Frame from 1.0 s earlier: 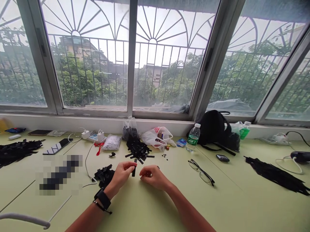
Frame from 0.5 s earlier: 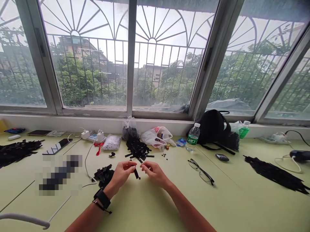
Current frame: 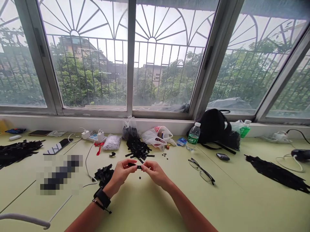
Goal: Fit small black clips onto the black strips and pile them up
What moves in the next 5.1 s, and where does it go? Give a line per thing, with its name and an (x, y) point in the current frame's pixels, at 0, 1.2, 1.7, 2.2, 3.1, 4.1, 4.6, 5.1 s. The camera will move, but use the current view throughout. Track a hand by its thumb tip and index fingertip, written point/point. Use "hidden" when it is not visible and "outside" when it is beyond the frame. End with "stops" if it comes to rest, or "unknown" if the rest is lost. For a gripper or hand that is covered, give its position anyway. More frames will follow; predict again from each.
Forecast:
black strip: (136, 166) (140, 177) stops
small black clip: hidden hidden hidden hidden (152, 169) (148, 170) (141, 172) hidden
left hand: (139, 167)/(138, 164) (135, 178)/(141, 173) (139, 181)/(144, 174) (142, 182)/(145, 170) (141, 184)/(144, 169) (141, 184)/(143, 170) (142, 184)/(145, 172) (141, 184)/(145, 174)
right hand: (141, 167)/(143, 173) (146, 169)/(147, 166) (157, 165)/(156, 165) (155, 167)/(156, 168) (152, 167)/(152, 168) (150, 170)/(149, 171) (142, 173)/(140, 172) (145, 177)/(141, 178)

